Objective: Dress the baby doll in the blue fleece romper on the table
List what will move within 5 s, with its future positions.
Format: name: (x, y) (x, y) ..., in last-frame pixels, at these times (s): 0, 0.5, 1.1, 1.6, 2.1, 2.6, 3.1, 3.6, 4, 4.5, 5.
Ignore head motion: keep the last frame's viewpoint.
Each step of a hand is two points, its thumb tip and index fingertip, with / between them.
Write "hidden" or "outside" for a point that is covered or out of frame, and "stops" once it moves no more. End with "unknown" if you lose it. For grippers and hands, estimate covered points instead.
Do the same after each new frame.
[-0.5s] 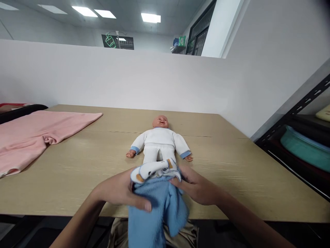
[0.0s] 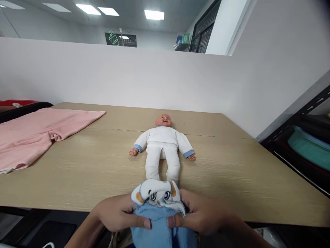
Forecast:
blue fleece romper: (159, 217) (161, 221) (156, 211) (160, 206) (162, 210) (160, 195) (160, 179) (161, 185) (167, 184) (171, 184) (174, 184)
left hand: (153, 229)/(162, 225) outside/(171, 235) (156, 224)/(155, 192) (147, 192)/(147, 188) (147, 195)/(149, 176) (142, 189)/(149, 168) (146, 175)/(148, 166) (144, 158)/(143, 159) (166, 172)/(167, 167) (170, 171)/(169, 172) (162, 179)/(163, 178)
right hand: (166, 236)/(150, 213) outside/(151, 215) outside/(148, 204) (163, 193)/(162, 186) (166, 202)/(159, 184) (163, 185)/(157, 174) (158, 187)/(154, 172) (174, 163)/(171, 163) (171, 175)/(170, 170) (187, 198)/(174, 183) (189, 180)/(175, 180)

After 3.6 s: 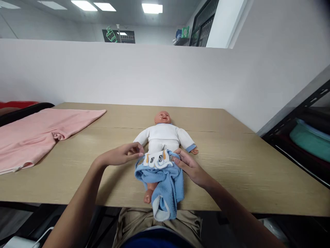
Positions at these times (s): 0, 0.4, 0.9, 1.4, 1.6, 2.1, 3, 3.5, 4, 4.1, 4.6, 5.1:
blue fleece romper: (162, 179) (168, 177) (172, 178) (175, 177) (175, 173) (178, 181) (182, 193) (180, 189) (172, 175) (171, 176) (170, 171) (171, 164)
left hand: (145, 154)/(144, 155) (167, 167)/(168, 162) (171, 166)/(170, 167) (163, 174)/(164, 173) (165, 175)/(165, 171) unknown
right hand: (174, 158)/(172, 158) (172, 170)/(171, 165) (187, 191)/(175, 177) (189, 173)/(176, 174) (181, 185)/(176, 166) (187, 187)/(184, 172) (187, 199)/(184, 198) (185, 196)/(191, 182) (187, 184)/(189, 175) (187, 181)/(188, 171) (186, 173)/(184, 164) (180, 152)/(180, 152)

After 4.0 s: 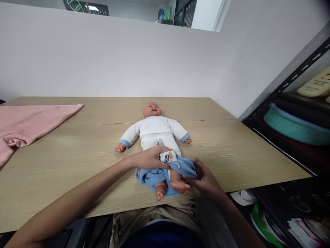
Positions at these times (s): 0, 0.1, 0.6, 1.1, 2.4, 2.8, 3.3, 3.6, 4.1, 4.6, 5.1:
blue fleece romper: (168, 171) (167, 171) (165, 167) (165, 159) (161, 148) (162, 150) (160, 147) stops
left hand: (172, 169)/(172, 166) (173, 168)/(171, 165) (174, 171)/(171, 154) (149, 150)/(148, 149) (145, 140)/(143, 140) (144, 133)/(145, 136) (147, 125)/(147, 130) (144, 132)/(143, 136) (142, 127)/(145, 130) (141, 135)/(140, 137) (140, 128)/(141, 134)
right hand: (183, 177)/(184, 167) (182, 175)/(183, 164) (182, 167)/(178, 157) (173, 145)/(173, 145) (170, 135)/(168, 136) (175, 136)/(170, 135) (164, 133)/(167, 132) (168, 129)/(170, 132) (171, 126)/(169, 129) stops

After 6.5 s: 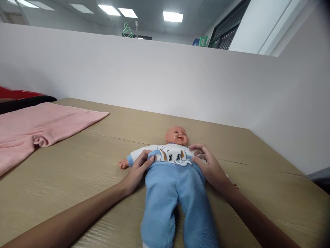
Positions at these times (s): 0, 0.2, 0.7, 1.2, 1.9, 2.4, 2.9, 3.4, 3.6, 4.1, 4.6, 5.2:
baby doll: (174, 167) (174, 167) (175, 173) (174, 174) (174, 174) (175, 173) (178, 173) (180, 174) (180, 173) (182, 172) (178, 171) (178, 173)
blue fleece romper: (176, 193) (176, 192) (178, 191) (175, 194) (174, 198) (176, 194) (177, 197) (182, 197) (182, 197) (183, 196) (179, 193) (177, 198)
left hand: (155, 157)/(156, 158) (154, 160)/(155, 160) (152, 166)/(155, 167) (142, 164)/(144, 161) (149, 147)/(148, 148) (159, 146)/(159, 148) (162, 145)/(159, 146) unknown
right hand: (189, 156)/(189, 149) (171, 144)/(168, 143) (143, 157)/(136, 155) (161, 151)/(150, 148) (156, 151)/(155, 155) (167, 147)/(167, 151) (168, 149)/(170, 155) (174, 151)/(177, 154) (177, 151)/(176, 150) (186, 151)/(189, 153) (222, 183)/(217, 168) (231, 184)/(231, 173)

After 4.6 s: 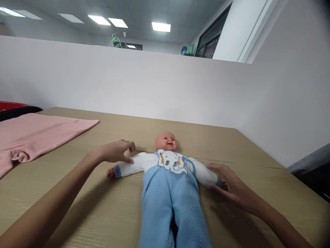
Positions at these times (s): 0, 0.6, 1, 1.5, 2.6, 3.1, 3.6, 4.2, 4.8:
blue fleece romper: (171, 198) (169, 204) (171, 203) (172, 206) (171, 204) (172, 202) (171, 203) (175, 207) (175, 207)
left hand: (136, 162)/(136, 153) (192, 169)/(190, 164) (190, 171)/(192, 168) (196, 175)/(195, 169) (189, 156)/(187, 156) (182, 154)/(186, 153) (183, 155)/(185, 154) (148, 176)/(147, 179) (148, 174)/(145, 178)
right hand: (210, 184)/(206, 169) (218, 184)/(218, 173) (197, 165)/(206, 161) (194, 176)/(199, 172) unknown

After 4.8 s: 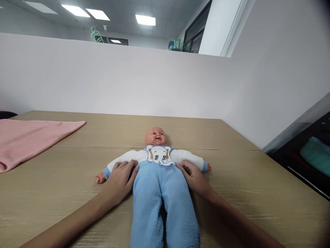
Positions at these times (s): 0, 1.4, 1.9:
left hand: (139, 168)/(137, 172) outside/(167, 226) outside
right hand: (177, 164)/(180, 172) (190, 166)/(190, 152) (197, 168)/(196, 155)

